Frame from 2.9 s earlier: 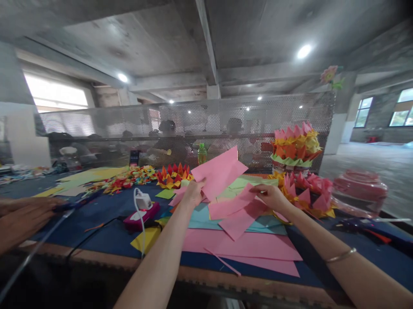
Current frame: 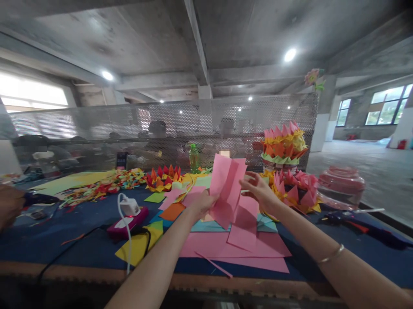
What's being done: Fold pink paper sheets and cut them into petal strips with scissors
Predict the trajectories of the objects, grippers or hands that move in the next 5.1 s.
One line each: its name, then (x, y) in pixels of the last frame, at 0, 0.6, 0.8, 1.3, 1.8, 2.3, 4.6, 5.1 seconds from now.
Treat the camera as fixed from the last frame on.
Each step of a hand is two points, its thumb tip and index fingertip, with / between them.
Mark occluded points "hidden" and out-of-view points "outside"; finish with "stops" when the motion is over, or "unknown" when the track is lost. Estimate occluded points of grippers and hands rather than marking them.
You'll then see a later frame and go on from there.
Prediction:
pink paper sheets: (226, 189) (228, 179) (229, 191) (236, 195) (226, 185) (222, 214) (228, 209) (227, 210)
right hand: (242, 181)/(245, 175) (246, 183)/(243, 181) (244, 186)/(242, 189) (249, 182)/(251, 180) (252, 181)/(242, 168) (236, 216)/(236, 220) unknown

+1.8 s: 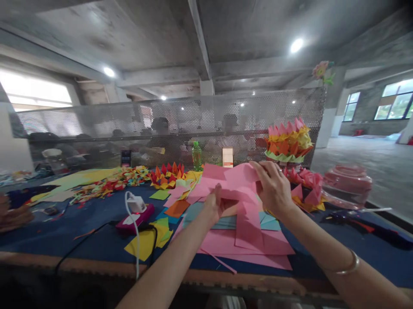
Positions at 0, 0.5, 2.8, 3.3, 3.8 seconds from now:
pink paper sheets: (229, 184) (226, 212) (231, 207) stops
left hand: (224, 185)/(231, 188) (243, 245)/(253, 259) (211, 220)/(222, 217) stops
right hand: (255, 180)/(245, 167) (239, 214)/(239, 218) unknown

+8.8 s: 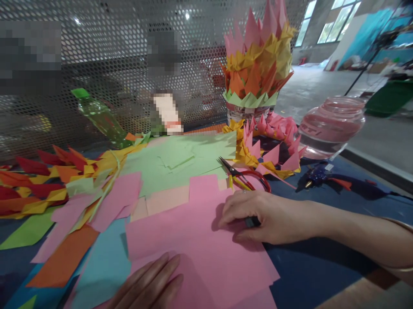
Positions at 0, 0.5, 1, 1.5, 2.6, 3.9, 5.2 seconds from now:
pink paper sheets: (197, 249) (196, 245) (186, 253) (175, 261) (184, 260) (176, 279) (178, 281)
right hand: (240, 239)/(217, 234) (241, 244)/(218, 241) (183, 217)/(170, 215) (193, 281)/(170, 280) outside outside/(183, 303) outside/(180, 304)

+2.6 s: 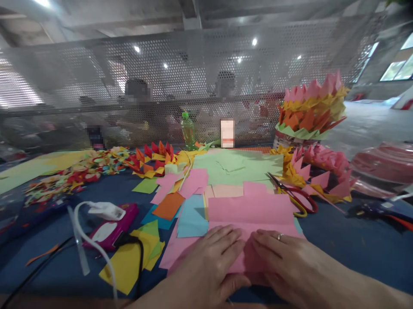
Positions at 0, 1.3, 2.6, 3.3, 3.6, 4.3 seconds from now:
left hand: (249, 286)/(249, 242) (195, 256)/(213, 240) (198, 264)/(211, 245) (234, 274)/(235, 245) (239, 278)/(236, 243) (216, 258)/(236, 242)
right hand: (267, 270)/(255, 262) (266, 264)/(249, 250) (267, 268)/(248, 249) (266, 269)/(249, 251) (267, 265)/(249, 247) (289, 257)/(265, 240)

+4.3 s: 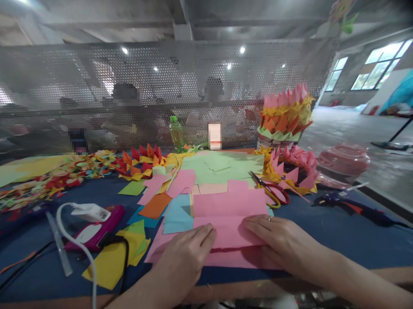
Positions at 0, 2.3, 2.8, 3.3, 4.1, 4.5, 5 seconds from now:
pink paper sheets: (230, 218) (224, 228) (222, 227) (223, 228) (223, 228) (226, 227) (227, 228)
left hand: (199, 248)/(218, 233) (193, 246)/(199, 245) (194, 242)/(197, 230) (196, 243)/(198, 216) (225, 282)/(230, 242) (237, 298)/(229, 244) (230, 297)/(229, 245)
right hand: (262, 241)/(242, 229) (258, 231)/(242, 227) (247, 226)/(242, 229) (247, 225)/(239, 217) (246, 223)/(236, 199) (243, 267)/(231, 246) (271, 256)/(246, 239)

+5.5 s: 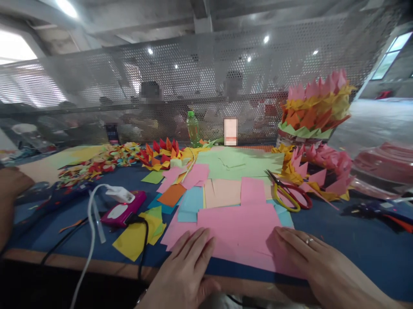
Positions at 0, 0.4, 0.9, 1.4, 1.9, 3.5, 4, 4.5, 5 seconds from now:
pink paper sheets: (239, 223) (239, 224) (239, 223) (240, 223) (240, 223) (233, 224) (233, 222) (237, 204) (251, 166)
left hand: (213, 279)/(218, 243) (203, 274)/(208, 243) (203, 270)/(202, 242) (207, 273)/(202, 241) (207, 273)/(203, 241) (237, 175)/(231, 186) (230, 175)/(230, 183) (234, 180)/(240, 183) (220, 161)/(227, 168)
right hand: (308, 261)/(274, 238) (316, 265)/(283, 240) (313, 264)/(284, 241) (312, 265)/(284, 240) (315, 265)/(288, 243) (261, 234)/(248, 207) (260, 215)/(253, 209) (267, 189)/(260, 192) (263, 177)/(264, 176)

